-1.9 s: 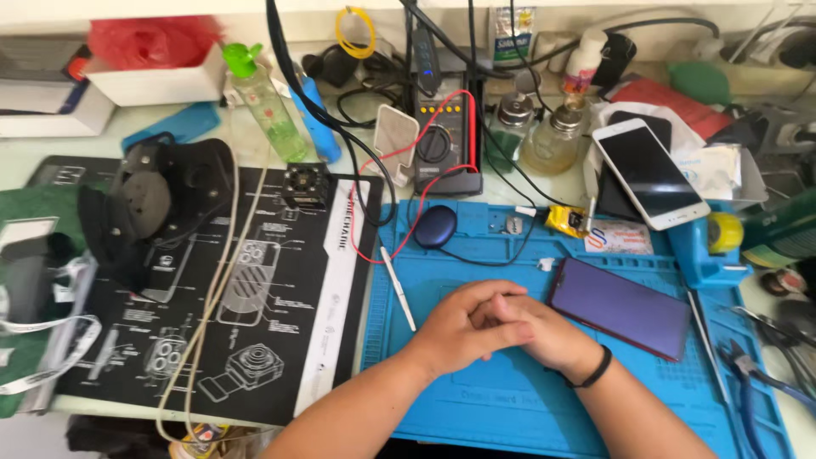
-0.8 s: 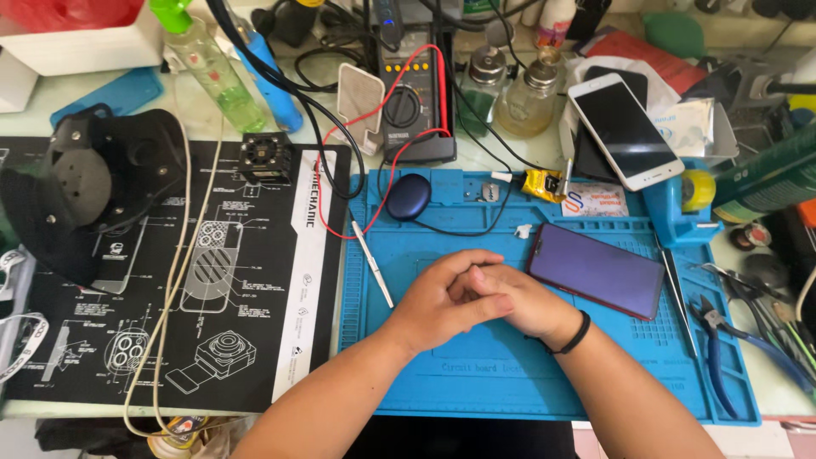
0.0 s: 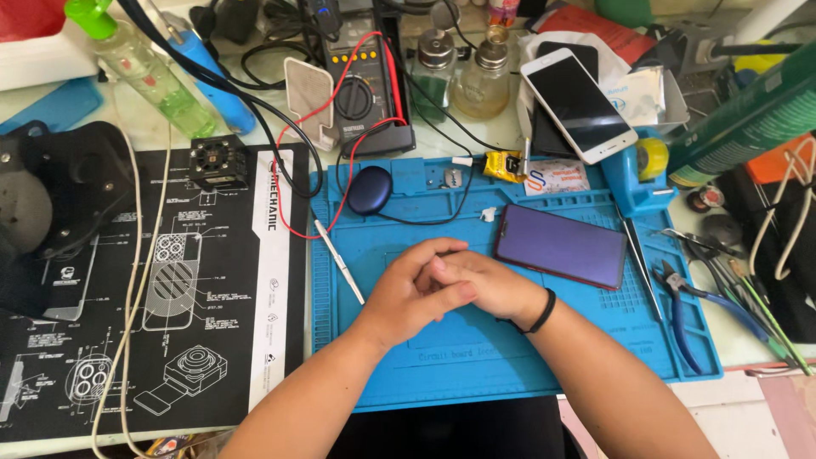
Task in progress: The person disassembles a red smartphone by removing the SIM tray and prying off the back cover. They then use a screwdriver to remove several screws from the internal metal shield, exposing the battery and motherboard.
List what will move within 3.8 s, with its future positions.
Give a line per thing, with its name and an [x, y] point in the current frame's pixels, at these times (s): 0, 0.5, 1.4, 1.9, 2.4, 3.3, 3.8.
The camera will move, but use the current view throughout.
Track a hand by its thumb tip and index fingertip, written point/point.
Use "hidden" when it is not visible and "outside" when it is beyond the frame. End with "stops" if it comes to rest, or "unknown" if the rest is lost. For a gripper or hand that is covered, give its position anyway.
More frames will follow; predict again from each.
red smartphone: [560, 247] [544, 237] [476, 354] [473, 282] [460, 257] [439, 251] [440, 263]
left hand: [467, 293]/[463, 249] [406, 234]/[451, 242] [467, 315]/[502, 262] [477, 307]/[479, 234] [494, 280]/[465, 220] [469, 260]/[436, 199] [472, 283]/[439, 195]
right hand: [435, 258]/[425, 297] [519, 257]/[548, 208] [499, 326]/[475, 314] unknown

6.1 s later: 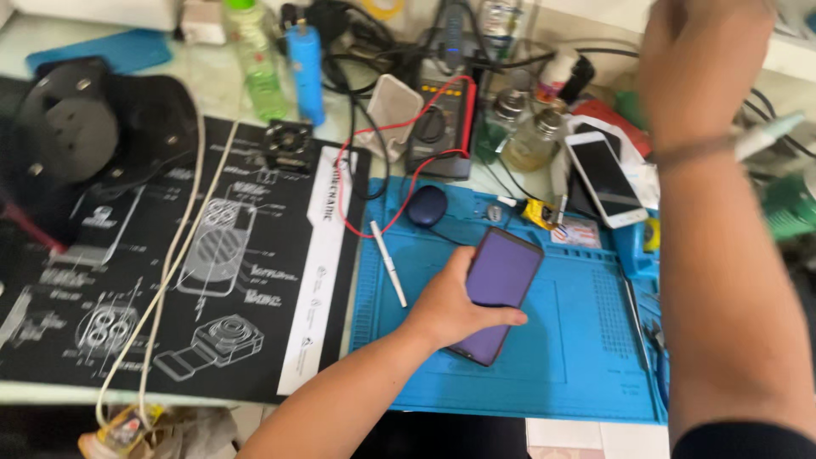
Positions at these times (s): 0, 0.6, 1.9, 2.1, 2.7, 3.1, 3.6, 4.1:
red smartphone: [495, 296] [465, 288] [449, 272] [448, 273] [447, 268] [448, 270] [456, 261] [453, 263]
thin white pen-shaped tool: [389, 263] [361, 235] [686, 338] stops
red SIM tray: hidden hidden hidden hidden [495, 320] [555, 268] [570, 264] [570, 264]
left hand: [523, 323]/[485, 256] [466, 308]/[454, 263] [483, 292]/[441, 234] [482, 291]/[440, 235] [481, 279]/[439, 231] [483, 283]/[440, 230] [488, 277]/[447, 227] [486, 275]/[447, 226]
right hand: [651, 21]/[651, 18] [348, 265]/[350, 233] [468, 330]/[468, 323] [468, 329]/[471, 320] [498, 322]/[487, 307] [555, 266]/[557, 258] [523, 297]/[517, 287] [508, 265]/[510, 243]

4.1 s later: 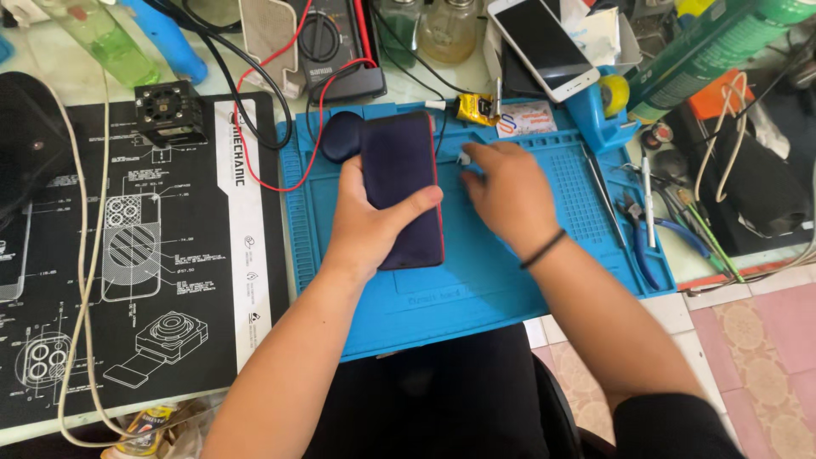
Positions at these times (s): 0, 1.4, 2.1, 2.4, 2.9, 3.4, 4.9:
red smartphone: [403, 190] [496, 206] [433, 186] [418, 194] [422, 201] [424, 203] [429, 202]
left hand: [437, 193]/[389, 153] [522, 149]/[463, 107] [467, 198]/[419, 149] [453, 206]/[406, 157] [458, 216]/[413, 158] [455, 216]/[416, 159] [462, 222]/[423, 160]
right hand: [467, 176]/[463, 152] outside/[190, 436] [502, 254]/[495, 232] [457, 255]/[450, 246] [456, 262]/[453, 253] [451, 265]/[450, 253] [458, 263]/[455, 253]

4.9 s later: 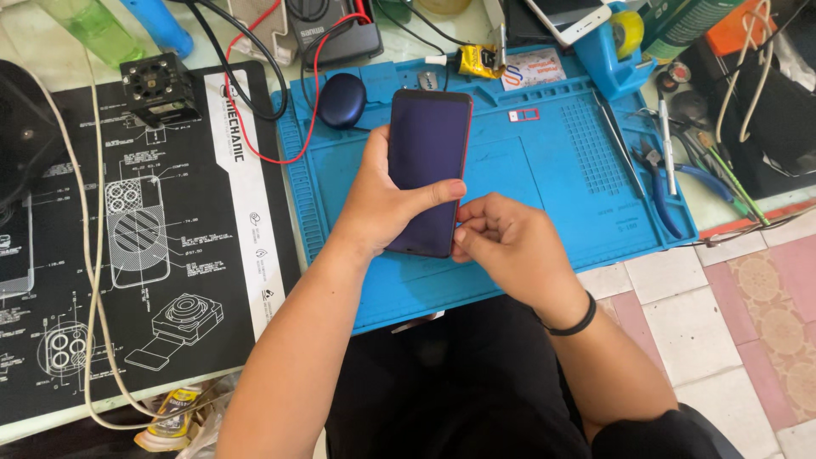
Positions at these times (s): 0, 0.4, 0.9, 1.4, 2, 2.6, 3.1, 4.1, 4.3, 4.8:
red smartphone: [427, 172] [424, 172] [412, 170] [418, 176] [430, 181] [441, 231] [446, 231] [451, 227] [461, 226] [462, 224]
yellow glue tube: [479, 61] [479, 61] [479, 61] [479, 61] [479, 61] [469, 54] [449, 77] stops
left hand: [462, 189]/[418, 129] [457, 185]/[413, 127] [432, 165]/[403, 127] [438, 173]/[412, 135] [447, 183]/[426, 143] [452, 246]/[466, 208] [457, 247]/[469, 209] [466, 240]/[478, 206] [475, 244]/[490, 207] [476, 240]/[490, 204]
right hand: [461, 232]/[457, 222] [455, 228]/[451, 217] [485, 200]/[478, 188] unknown

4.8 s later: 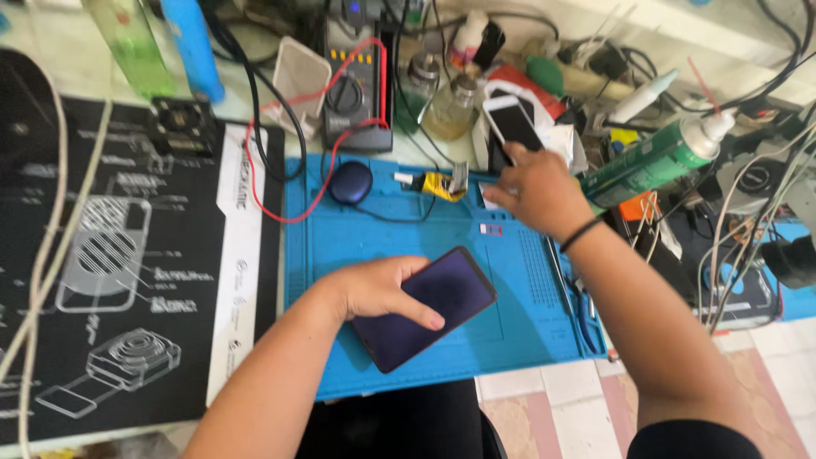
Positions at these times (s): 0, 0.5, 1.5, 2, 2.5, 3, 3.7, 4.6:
red smartphone: [423, 309] [405, 270] [402, 287] [404, 288] [394, 287] [394, 287] [388, 277] [421, 96]
left hand: [435, 326]/[449, 295] [422, 276]/[415, 230] [415, 303]/[410, 254] [419, 303]/[415, 257] [410, 302]/[405, 255] [406, 304]/[403, 259] [409, 275]/[384, 234] [461, 110]/[412, 33]
right hand: [487, 196]/[503, 189] [462, 200]/[457, 195] outside outside [482, 21]/outside [533, 44]/outside [477, 185]/[469, 168] [469, 203]/[458, 169]

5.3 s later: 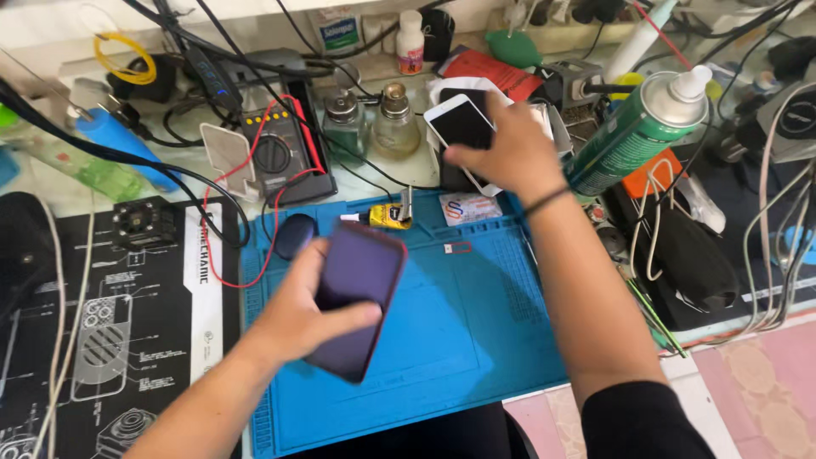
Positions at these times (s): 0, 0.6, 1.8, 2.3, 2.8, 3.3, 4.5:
red smartphone: [354, 300] [379, 344] [428, 328] [397, 373] [399, 350] [392, 358] [395, 360]
white phone stacked on black phone: [468, 138] [460, 137] [178, 298] [148, 300] [163, 299] stops
white wiping cloth: [464, 87] [464, 87] [464, 87] [464, 87] [459, 118] [479, 71] [463, 132]
left hand: [375, 310]/[354, 244] [397, 357]/[395, 303] [438, 353]/[445, 285] [434, 361]/[435, 291] [413, 367]/[411, 309] [407, 377]/[406, 324] [408, 381]/[409, 322]
right hand: [449, 159]/[490, 86] [445, 171]/[486, 101] [297, 320]/[196, 239] [204, 328]/[127, 265] [461, 147]/[471, 117] [489, 71]/[497, 54] [476, 145]/[479, 136]

